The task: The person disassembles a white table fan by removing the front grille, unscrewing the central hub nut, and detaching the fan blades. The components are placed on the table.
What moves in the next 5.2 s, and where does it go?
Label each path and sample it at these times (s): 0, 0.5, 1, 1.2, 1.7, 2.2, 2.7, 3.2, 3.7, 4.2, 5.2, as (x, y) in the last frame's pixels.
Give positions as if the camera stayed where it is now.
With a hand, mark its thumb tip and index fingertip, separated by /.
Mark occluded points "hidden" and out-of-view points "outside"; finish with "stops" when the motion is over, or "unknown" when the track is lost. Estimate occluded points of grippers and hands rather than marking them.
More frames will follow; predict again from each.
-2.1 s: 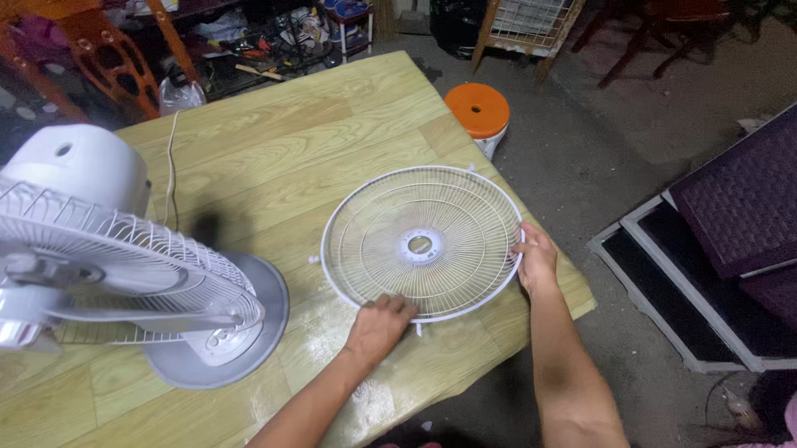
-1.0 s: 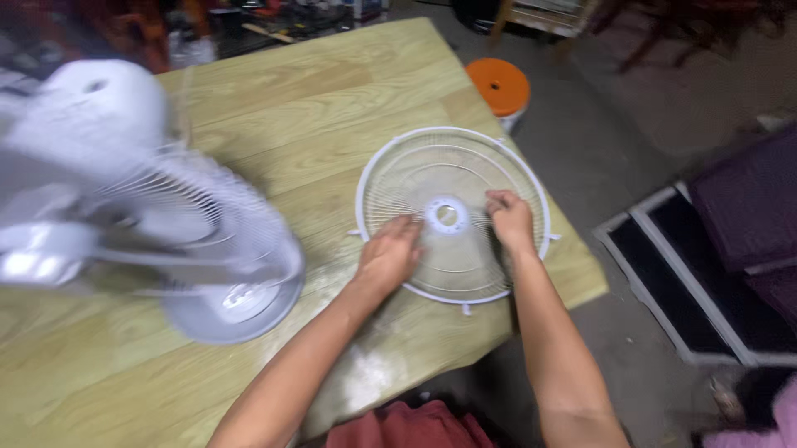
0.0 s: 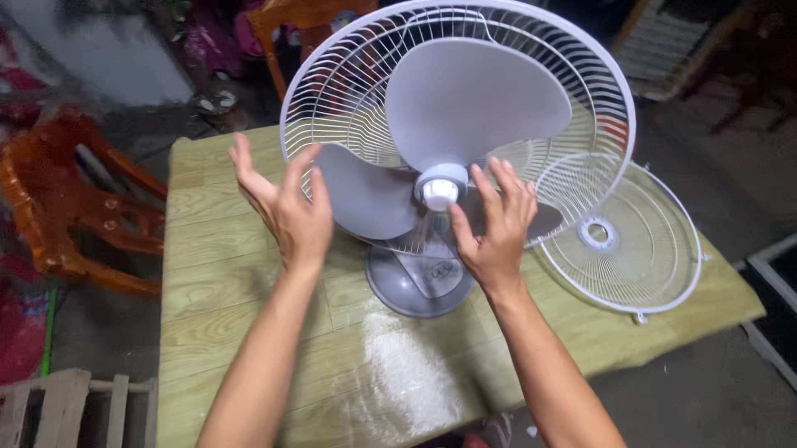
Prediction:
white table fan body with rear grille: (446, 156) (416, 150) (416, 145) (415, 141) (415, 147) (411, 141) stops
gray three-blade fan propeller: (443, 174) (433, 173) (429, 169) (428, 164) (436, 167) stops
white hub nut: (440, 194) (440, 194) (440, 194) (439, 183) stops
left hand: (315, 173)/(313, 150) (314, 202)/(291, 171) (374, 194)/(359, 157) (420, 188)/(402, 156) (430, 174)/(412, 164) (425, 170)/(407, 170) (426, 170)/(409, 171) (425, 180)/(398, 178) (424, 181)/(409, 172) stops
right hand: (452, 208)/(476, 171) (420, 211)/(459, 155) (420, 209)/(456, 159) (428, 207)/(461, 163) (420, 193)/(458, 177) (424, 189)/(454, 165) (435, 200)/(445, 168) (425, 197)/(449, 177) (426, 203)/(452, 180) (433, 205)/(450, 173) (426, 196)/(452, 173)

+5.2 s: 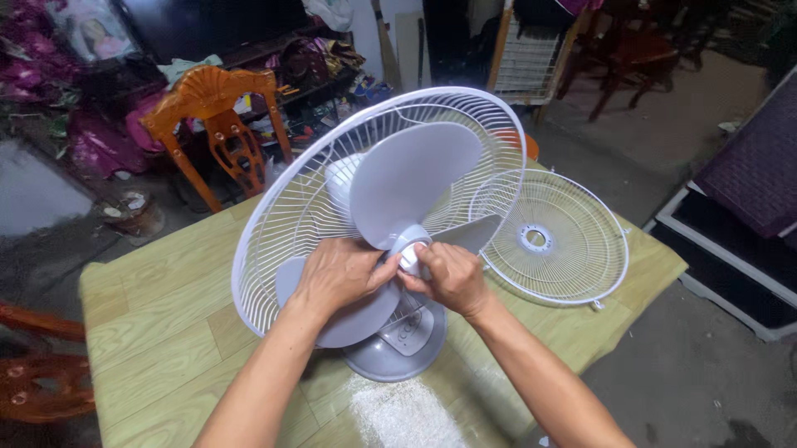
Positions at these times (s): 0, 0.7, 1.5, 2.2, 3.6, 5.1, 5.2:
right hand: (402, 272)/(421, 248) (413, 287)/(405, 263) (419, 285)/(407, 259) (424, 281)/(403, 264) (415, 274)/(417, 248) (415, 280)/(424, 253) (410, 280)/(430, 252)

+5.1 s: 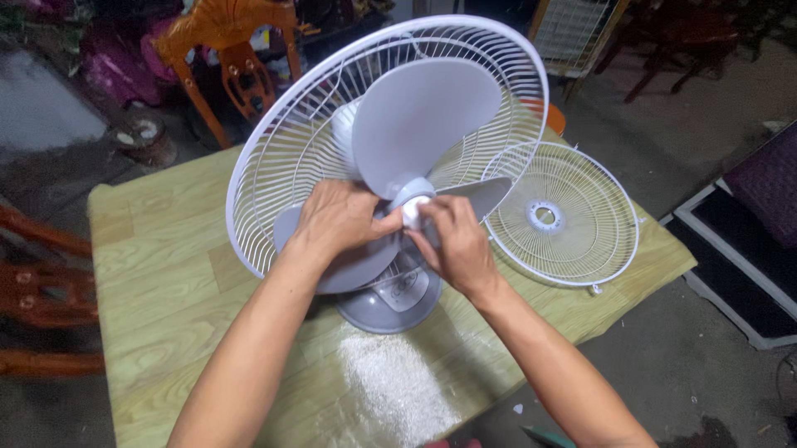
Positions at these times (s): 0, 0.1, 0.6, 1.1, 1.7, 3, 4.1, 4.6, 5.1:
right hand: (412, 232)/(425, 205) (407, 232)/(431, 205) (410, 237)/(425, 210) (420, 236)/(410, 214) (418, 238)/(422, 206) (412, 239)/(425, 197) (409, 232)/(433, 206) (419, 233)/(413, 211) (413, 243)/(415, 211)

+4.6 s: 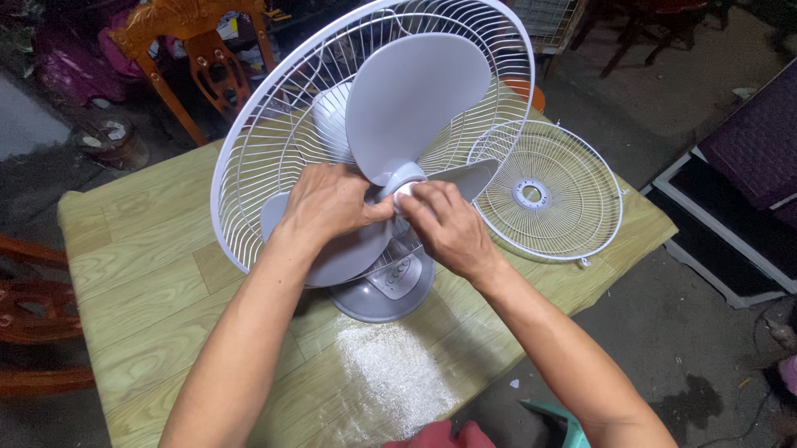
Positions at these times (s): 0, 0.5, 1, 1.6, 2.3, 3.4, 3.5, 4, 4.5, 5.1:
left hand: (392, 200)/(365, 193) (393, 200)/(370, 190) (390, 201)/(361, 197) (395, 198)/(363, 190) (395, 197)/(364, 191) (387, 211)/(370, 189) stops
right hand: (410, 217)/(403, 195) (405, 228)/(405, 195) (402, 226)/(426, 178) (397, 214)/(429, 187) (395, 218)/(425, 191) (406, 221)/(409, 193) (399, 215)/(425, 186) (401, 205)/(428, 203) (411, 198)/(430, 215) (407, 221)/(410, 186)

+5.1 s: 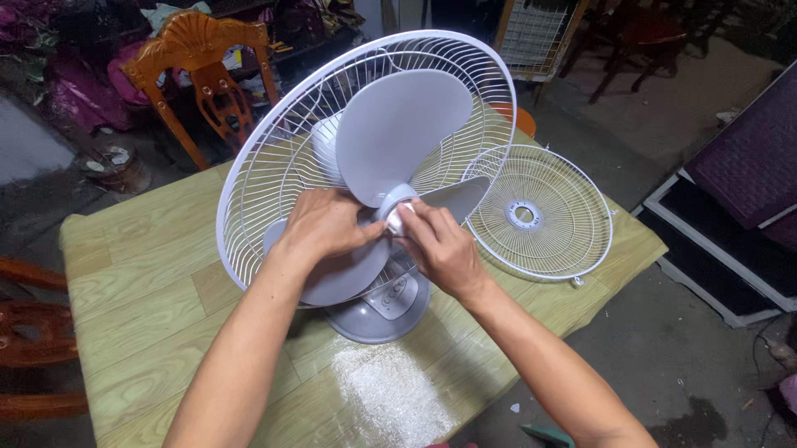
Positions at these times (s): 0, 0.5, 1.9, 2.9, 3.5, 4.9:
left hand: (382, 229)/(362, 214) (383, 225)/(365, 213) (381, 228)/(367, 212) (383, 228)/(367, 211) (383, 223)/(368, 207) (385, 221)/(371, 199)
right hand: (401, 239)/(404, 206) (388, 242)/(413, 202) (396, 248)/(393, 218) (396, 240)/(408, 204) (409, 242)/(393, 214) (407, 235)/(391, 207)

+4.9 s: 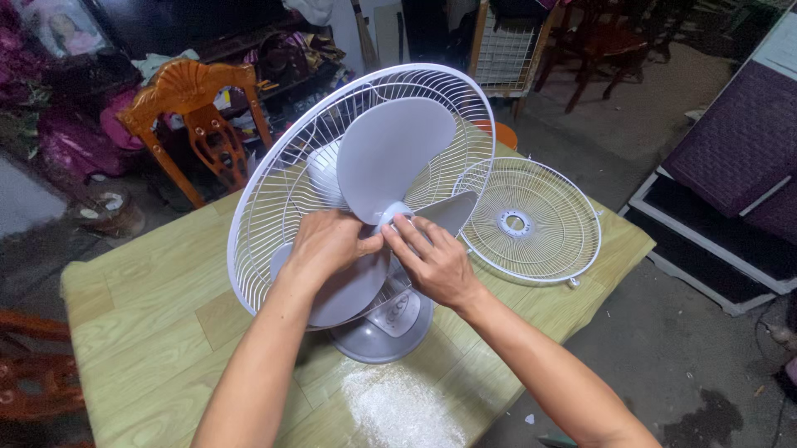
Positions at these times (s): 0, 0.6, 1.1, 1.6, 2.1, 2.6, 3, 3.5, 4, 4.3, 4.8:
right hand: (403, 251)/(386, 226) (406, 253)/(382, 234) (387, 259)/(410, 209) (395, 248)/(403, 216) (399, 251)/(376, 230) (384, 249)/(409, 212) (406, 244)/(392, 217) (379, 259)/(416, 207) (398, 228)/(419, 239) (388, 265)/(413, 219) (409, 222)/(412, 250)

